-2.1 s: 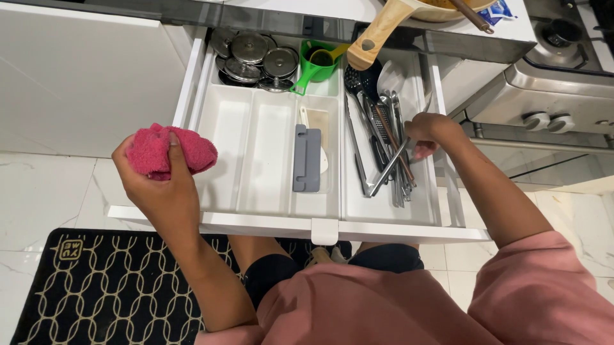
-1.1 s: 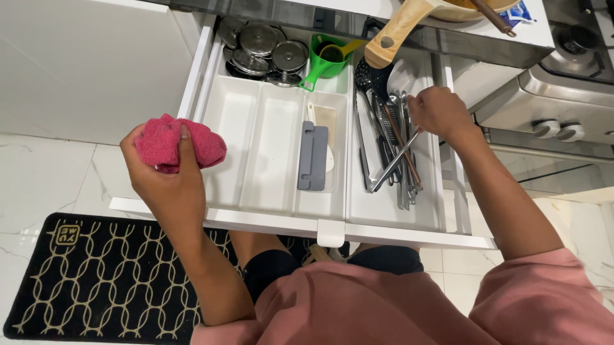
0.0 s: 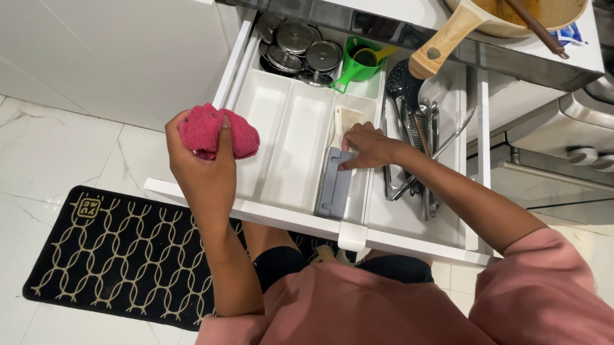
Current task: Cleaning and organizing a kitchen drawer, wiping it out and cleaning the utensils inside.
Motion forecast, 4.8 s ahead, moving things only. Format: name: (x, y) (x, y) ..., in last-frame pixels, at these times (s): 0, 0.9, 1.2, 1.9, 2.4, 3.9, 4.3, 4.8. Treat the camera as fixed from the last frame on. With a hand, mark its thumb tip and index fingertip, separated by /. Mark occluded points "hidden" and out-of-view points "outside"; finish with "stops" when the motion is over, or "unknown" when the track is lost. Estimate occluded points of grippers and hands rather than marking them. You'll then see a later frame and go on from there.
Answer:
pink cleaning cloth: (217, 133) (227, 123) (311, 270) (329, 240) (332, 242) (348, 234) (340, 248) (369, 225)
gray plastic knife sharpener: (334, 183) (488, 236) (405, 260) (326, 209) (332, 219) (343, 207) (340, 209) (360, 225)
left hand: (226, 122)/(200, 110) (202, 124)/(194, 98) (274, 245)/(305, 224) (319, 214)/(324, 214) (311, 208)/(328, 216) (336, 206)/(332, 199) (332, 207)/(329, 200) (364, 226)/(360, 214)
right hand: (342, 171)/(347, 153) (460, 184)/(462, 177) (389, 229)/(390, 225) (342, 224)/(349, 207) (343, 246)/(342, 240) (347, 217)/(342, 211) (337, 231)/(328, 235) (381, 204)/(369, 202)

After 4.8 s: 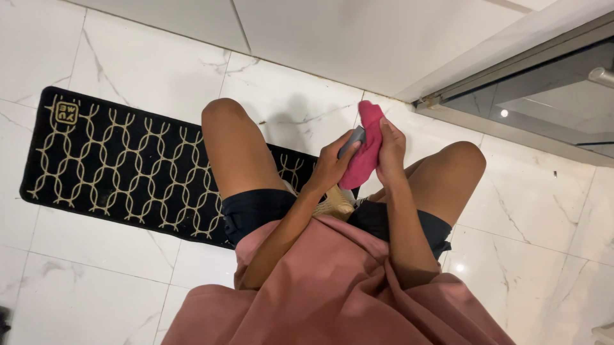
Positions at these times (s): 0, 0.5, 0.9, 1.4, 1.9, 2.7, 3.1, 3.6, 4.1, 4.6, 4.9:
pink cleaning cloth: (366, 146) (321, 169) (363, 136) (347, 137) (354, 145) (314, 154) (344, 141) (350, 147) (325, 182) (328, 141) (340, 134)
gray plastic knife sharpener: (351, 143) (302, 124) (326, 141) (330, 148) (320, 143) (297, 129) (327, 143) (328, 145) (313, 139) (307, 120) (331, 127)
left hand: (359, 147)/(357, 132) (293, 114)/(297, 108) (311, 120)/(326, 124) (321, 127)/(324, 131) (311, 121)/(306, 119) (282, 116)/(287, 116) (322, 121)/(321, 118) (319, 121)/(322, 119) (297, 117)/(303, 116) (301, 115)/(310, 118) (315, 120)/(326, 120)
right hand: (384, 120)/(369, 117) (319, 167)/(317, 171) (387, 121)/(370, 118) (334, 140)/(333, 134) (353, 134)/(352, 137) (319, 161)/(318, 164) (358, 121)/(341, 120) (364, 121)/(343, 131) (320, 147)/(317, 152) (321, 151)/(326, 145) (330, 136)/(330, 130)

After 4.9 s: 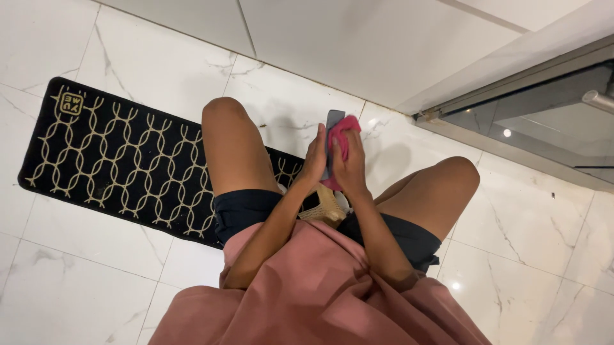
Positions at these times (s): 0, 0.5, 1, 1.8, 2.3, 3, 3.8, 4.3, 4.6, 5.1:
pink cleaning cloth: (342, 141) (341, 166) (321, 132) (324, 131) (347, 127) (352, 145) (311, 175) (322, 178) (320, 164) (312, 166)
gray plastic knife sharpener: (333, 134) (315, 144) (322, 153) (321, 152) (329, 155) (339, 167) (279, 126) (293, 130) (298, 131) (286, 137)
left hand: (318, 126)/(329, 127) (307, 118)/(323, 137) (306, 129)/(320, 136) (316, 131)/(322, 144) (328, 132)/(326, 147) (346, 148)/(343, 161) (255, 118)/(277, 118) (271, 123)/(288, 140) (263, 118)/(294, 122) (293, 125)/(303, 122)
right hand: (332, 141)/(332, 137) (343, 149)/(337, 150) (332, 155)/(324, 140) (334, 147)/(327, 136) (352, 131)/(344, 126) (388, 122)/(361, 139) (331, 143)/(303, 150) (342, 149)/(312, 151) (317, 155)/(314, 147) (300, 177)/(300, 183)

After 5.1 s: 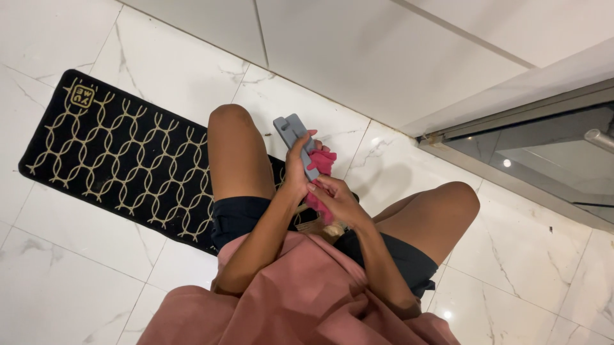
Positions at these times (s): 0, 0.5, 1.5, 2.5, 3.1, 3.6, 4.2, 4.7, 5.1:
pink cleaning cloth: (321, 177) (373, 161) (428, 15) (308, 209) (308, 218) stops
gray plastic knife sharpener: (297, 147) (319, 145) (335, 162) outside outside (218, 61) (229, 19) stops
white rice paddle: hidden hidden hidden (359, 67) (359, 67) (359, 67) (359, 67) (351, 84) (372, 79)
white kitchen drawer: hidden outside outside (369, 82) (366, 86) (364, 83) (360, 84) (363, 86) (366, 85)
left hand: (306, 136)/(316, 133) (321, 133)/(326, 131) (342, 143)/(342, 148) (1, 135)/(39, 94) outside (232, 40)/(246, 23) (337, 35)/(364, 29) (344, 47)/(360, 48) (353, 23)/(348, 27)
right hand: (309, 187)/(308, 193) (409, 140)/(391, 144) outside (329, 175)/(309, 171) (328, 185)/(310, 182) (324, 187)/(306, 182) (319, 188)/(301, 181) (319, 187)/(302, 182) (323, 189)/(308, 182)

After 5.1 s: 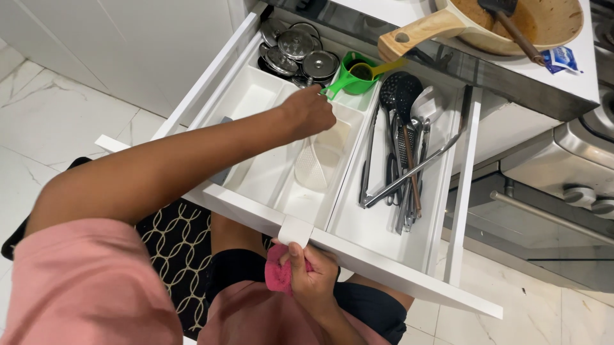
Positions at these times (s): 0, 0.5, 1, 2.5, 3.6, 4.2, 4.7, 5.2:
pink cleaning cloth: (279, 268) (297, 248) (326, 193) (338, 217) (328, 210) (321, 212) (319, 212) (335, 217)
white rice paddle: (312, 161) (107, 87) (221, 206) (335, 224) (321, 222) (320, 226) (319, 229) (323, 225)
white kitchen drawer: (324, 163) (332, 154) (354, 136) (398, 122) stops
left hand: (316, 121)/(313, 123) (84, 145)/(91, 140) (243, 224)/(243, 215) (332, 238)/(329, 238) (322, 232)/(320, 236) (320, 235)/(321, 240) (320, 235)/(319, 244) (319, 236)/(319, 250)
right hand: (292, 243)/(281, 238) (310, 214)/(299, 210) (349, 143)/(334, 139) (362, 204)/(351, 203) (330, 206)/(340, 189) (319, 211)/(325, 198) (327, 209)/(329, 199) (339, 210)/(335, 216)

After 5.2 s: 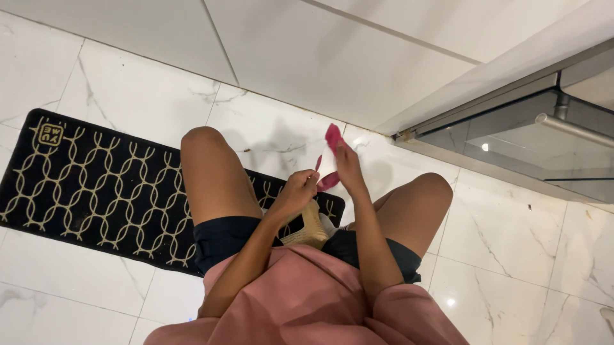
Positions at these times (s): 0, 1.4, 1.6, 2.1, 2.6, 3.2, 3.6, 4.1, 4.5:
pink cleaning cloth: (333, 153) (346, 163) (354, 157) (368, 154) (353, 165) (339, 145) (333, 147) (348, 147) (341, 156)
white rice paddle: (326, 164) (353, 165) (353, 168) (347, 158) (337, 147) (326, 165) (323, 162) (332, 158) (329, 136)
left hand: (318, 175)/(319, 190) (335, 174)/(329, 184) (336, 178)/(332, 186) (333, 172)/(338, 165) (319, 162)/(316, 149) (324, 173)/(323, 163) (323, 171)/(325, 167) (323, 173)/(324, 170) (323, 156)/(325, 160)
right hand: (337, 145)/(333, 152) (356, 153)/(353, 148) (366, 149)/(360, 145) (379, 147)/(365, 134) (379, 156)/(367, 147) (337, 159)/(337, 142) (332, 159)/(331, 144) (349, 146)/(345, 136) (347, 146)/(334, 144)

